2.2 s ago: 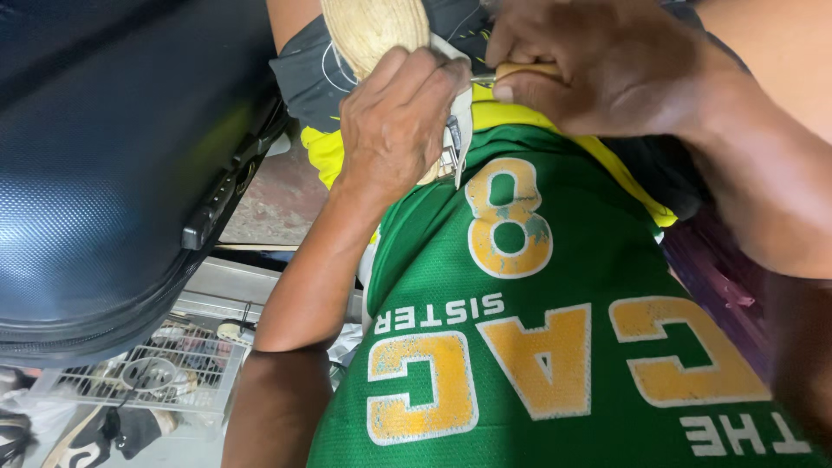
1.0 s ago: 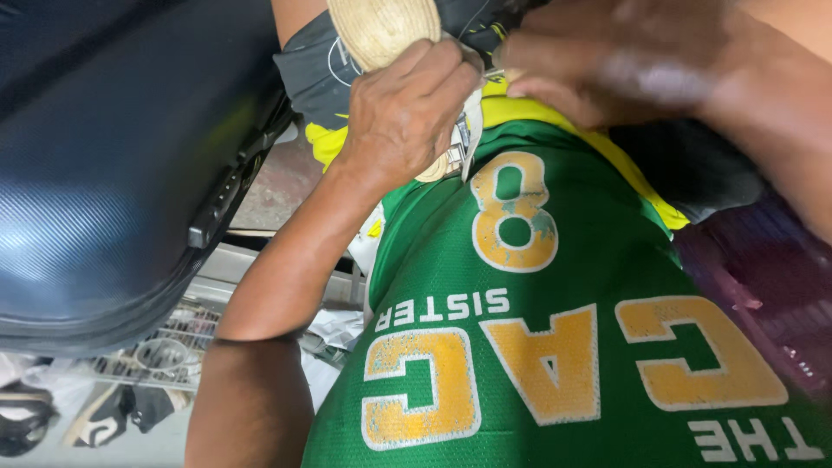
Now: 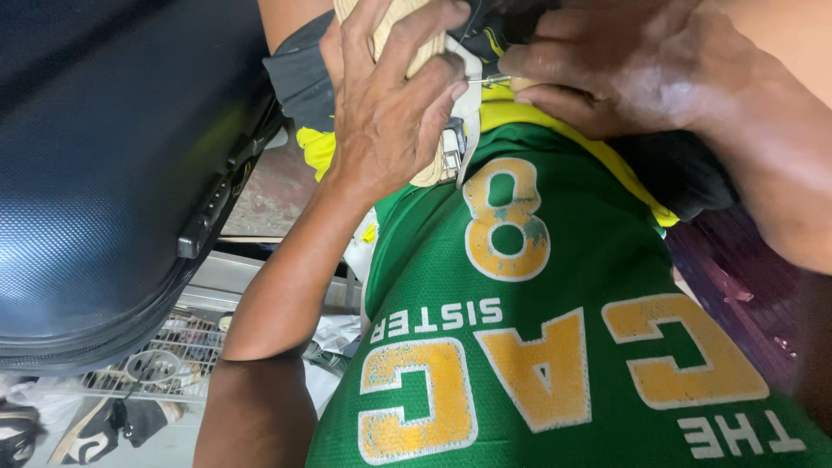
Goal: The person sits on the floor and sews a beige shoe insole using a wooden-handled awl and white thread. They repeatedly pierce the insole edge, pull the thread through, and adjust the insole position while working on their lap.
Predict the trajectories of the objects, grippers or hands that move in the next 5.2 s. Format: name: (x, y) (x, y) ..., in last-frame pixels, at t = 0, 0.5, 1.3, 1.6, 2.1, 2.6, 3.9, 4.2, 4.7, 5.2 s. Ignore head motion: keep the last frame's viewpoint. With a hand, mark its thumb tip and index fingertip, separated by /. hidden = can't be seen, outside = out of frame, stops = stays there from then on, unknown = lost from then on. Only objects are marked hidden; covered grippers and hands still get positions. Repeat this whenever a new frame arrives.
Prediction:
beige woven-sole shoe with white upper: (413, 52) (403, 52) (418, 55) (416, 53) (396, 63) (392, 64) (413, 44) (417, 36) (430, 56) (411, 35)
wooden awl handle: (536, 85) (526, 76) (531, 70) (530, 71) (498, 80) (497, 78) (519, 65) (525, 59) (529, 60) (539, 57)
thin metal awl needle: (481, 81) (468, 82) (457, 76) (456, 74) (427, 85) (430, 85) (437, 71) (446, 66) (445, 66) (454, 63)
left hand: (455, 90)/(452, 77) (440, 98)/(445, 90) (450, 99)/(447, 53) (425, 105)/(432, 67) (423, 101)/(413, 72) (429, 103)/(425, 76) (465, 93)/(450, 35) (468, 88)/(456, 33) (469, 91)/(462, 34) (475, 77)/(467, 55)
right hand: (529, 96)/(519, 64) (504, 103)/(496, 84) (512, 90)/(498, 51) (520, 93)/(504, 59) (474, 102)/(469, 74) (485, 98)/(477, 71) (494, 83)/(487, 59) (499, 78)/(490, 48) (505, 79)/(488, 46) (514, 84)/(516, 52)

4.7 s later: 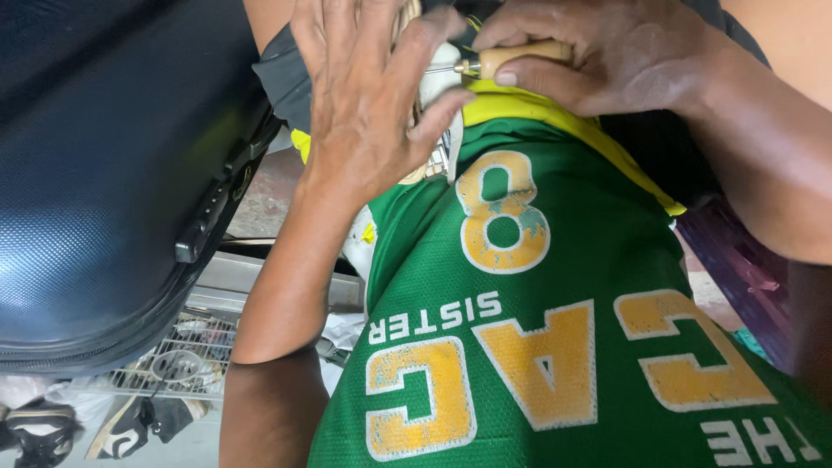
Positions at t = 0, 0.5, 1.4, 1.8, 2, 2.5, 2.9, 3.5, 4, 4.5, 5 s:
beige woven-sole shoe with white upper: (422, 58) (401, 39) (419, 61) (437, 50) (447, 49) (446, 45) (455, 45) (468, 43) (483, 33) (463, 25) (446, 20)
wooden awl handle: (524, 56) (534, 53) (629, 21) (677, 4) outside (700, 9) outside hidden hidden (636, 120) (607, 115)
thin metal awl needle: (439, 68) (449, 63) (468, 53) hidden hidden hidden hidden (506, 45) (530, 39) (532, 30) (532, 30)
left hand: (464, 92)/(453, 35) (469, 78)/(459, 55) (442, 82)/outside (471, 80)/outside (477, 73)/outside (476, 69)/outside (483, 70)/outside (492, 74)/outside (500, 65)/outside (487, 65)/outside (460, 66)/outside
right hand: (500, 77)/(481, 44) (510, 82)/(510, 49) (485, 76)/(496, 46) (477, 61)/(521, 50) (491, 58)/(533, 43) (498, 61)/(532, 40) (496, 57)/(537, 35) (528, 66)/(561, 67) (555, 59)/(575, 69) outside/(618, 48) (595, 94)/(571, 73)

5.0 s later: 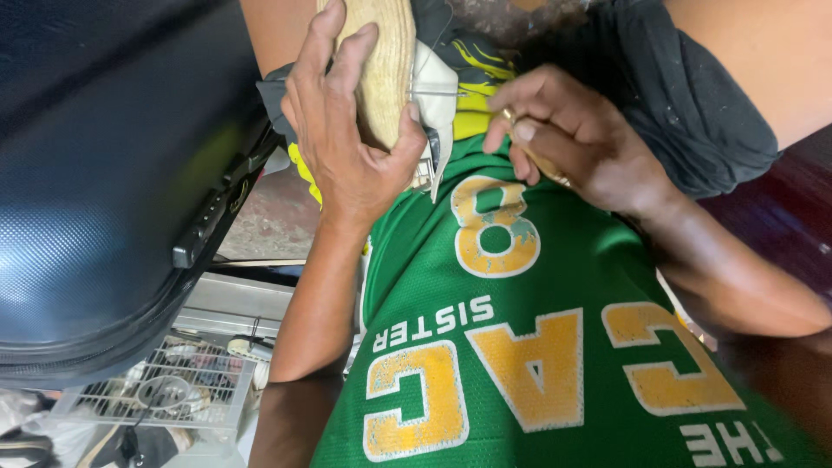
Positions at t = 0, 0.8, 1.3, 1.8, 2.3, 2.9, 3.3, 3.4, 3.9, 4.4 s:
beige woven-sole shoe with white upper: (390, 81) (331, 32) outside outside outside outside hidden hidden hidden hidden
wooden awl handle: (536, 149) outside outside outside outside outside stops
thin metal awl needle: (435, 94) hidden hidden hidden hidden hidden hidden hidden hidden outside
left hand: (408, 114)/(358, 35) (358, 86)/(298, 3) outside outside outside outside unknown
right hand: (520, 133)/(499, 116) outside outside outside outside outside outside outside outside/(793, 78) (829, 185)/(815, 147)

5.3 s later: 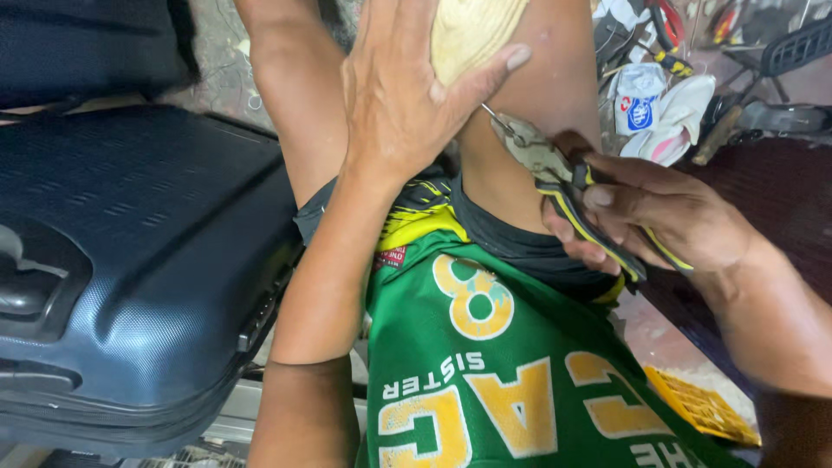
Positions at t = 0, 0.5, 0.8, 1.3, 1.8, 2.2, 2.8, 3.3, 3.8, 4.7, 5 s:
beige woven-sole shoe with white upper: (468, 39) (407, 51) (411, 56) (375, 87) (334, 35) stops
wooden awl handle: (593, 18) (593, 18) (593, 18) (593, 18) (593, 18) (593, 18) (593, 18) outside outside (576, 88) (562, 111)
thin metal awl needle: (494, 116) (518, 153) (519, 142) (503, 107) (489, 146) (408, 107) (525, 111) (524, 114) (520, 110) (509, 99) (467, 89)
pliers with black and yellow handles: (569, 185) (603, 228) (599, 216) (563, 193) (578, 192) (794, 79) (640, 77) (632, 66) (632, 66) hidden hidden
left hand: (511, 55)/outside (426, 7)/outside (386, 32)/outside (354, 81)/(313, 25) (467, 141)/(479, 132) (395, 101)/(406, 111) (545, 107)/(522, 102) (549, 106)/(529, 104) (529, 84)/(527, 79) (518, 109)/(534, 99) (466, 91)/(483, 79)
right hand: (589, 196)/(555, 194) (596, 270)/(588, 255) (612, 254)/(588, 228) (615, 222)/(575, 219) (581, 236)/(549, 222) (647, 181)/(601, 174) (563, 98)/(585, 106) outside outside (545, 106)/(596, 54) (544, 119)/(575, 83)

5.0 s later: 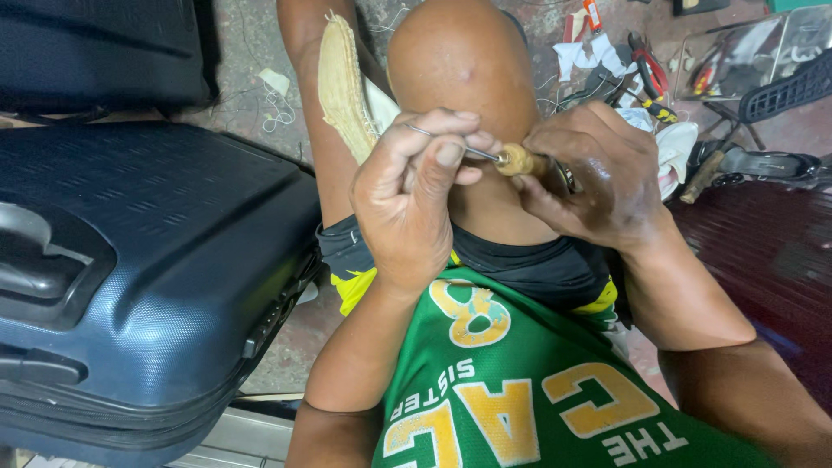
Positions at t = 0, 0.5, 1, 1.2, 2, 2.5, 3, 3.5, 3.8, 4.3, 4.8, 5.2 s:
wooden awl handle: (526, 162) (516, 192) (501, 170) (496, 170) (493, 165) (491, 171) (501, 186) (504, 181) (495, 176) (509, 188) (490, 181) (505, 188)
thin metal awl needle: (452, 144) (431, 112) (421, 103) (413, 113) (415, 114) (403, 120) (409, 132) (418, 125) (410, 141) (384, 135) (410, 163) (434, 136)
left hand: (451, 146)/(465, 137) (433, 104)/(442, 118) (455, 134)/(454, 123) (462, 149)/(456, 128) (454, 145)/(454, 113) (455, 146)/(449, 114) (455, 150)/(444, 120) (454, 150)/(446, 124) (456, 150)/(453, 129) (432, 141)/(450, 138) (459, 142)/(472, 151) (465, 135)/(458, 155)
right hand: (515, 167)/(536, 142) (530, 189)/(507, 192) (514, 180)/(501, 172) (508, 181)/(496, 172) (499, 180)/(493, 165) (496, 182)/(493, 168) (491, 196)/(500, 169) (492, 193)/(502, 162) (510, 178)/(497, 169) (493, 200)/(502, 170) (500, 186)/(490, 184) (479, 187)/(511, 160)

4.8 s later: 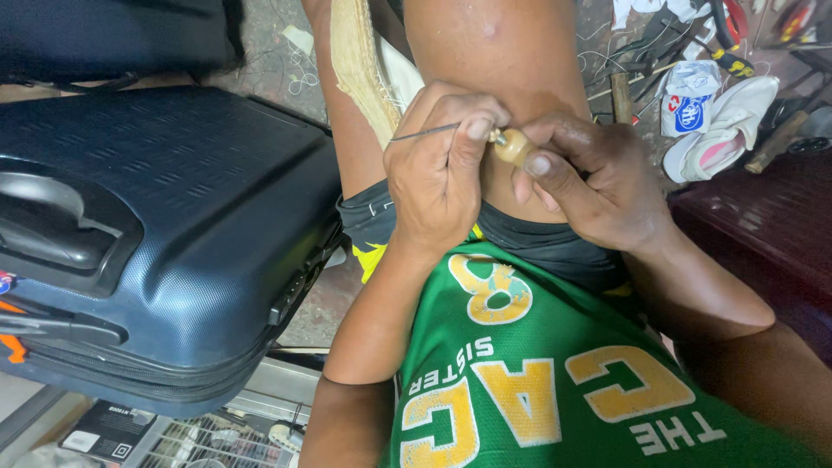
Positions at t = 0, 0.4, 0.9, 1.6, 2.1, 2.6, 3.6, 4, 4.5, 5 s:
wooden awl handle: (517, 149) (535, 157) (509, 166) (450, 180) (455, 180) (468, 183) (489, 171) (524, 145) (542, 127) (528, 157)
thin metal awl needle: (426, 133) (454, 100) (382, 129) (377, 90) (387, 96) (382, 93) (365, 110) (420, 117) (481, 125) (456, 144)
left hand: (480, 109)/(497, 118) (489, 99)/(481, 121) (432, 113)/(462, 134) (419, 101)/(429, 152) (425, 108)/(431, 158) (424, 105)/(425, 154) (419, 123)/(434, 177) (501, 168)/(481, 185) (418, 140)/(439, 143) (442, 150)/(428, 149)
right hand: (528, 156)/(518, 153) (505, 156)/(542, 127) (493, 176)/(494, 141) (450, 200)/(434, 159) (455, 202)/(448, 168) (461, 196)/(449, 158) (465, 189)/(459, 163) (463, 165)/(481, 151) (480, 148)/(494, 139) (469, 151)/(475, 134)

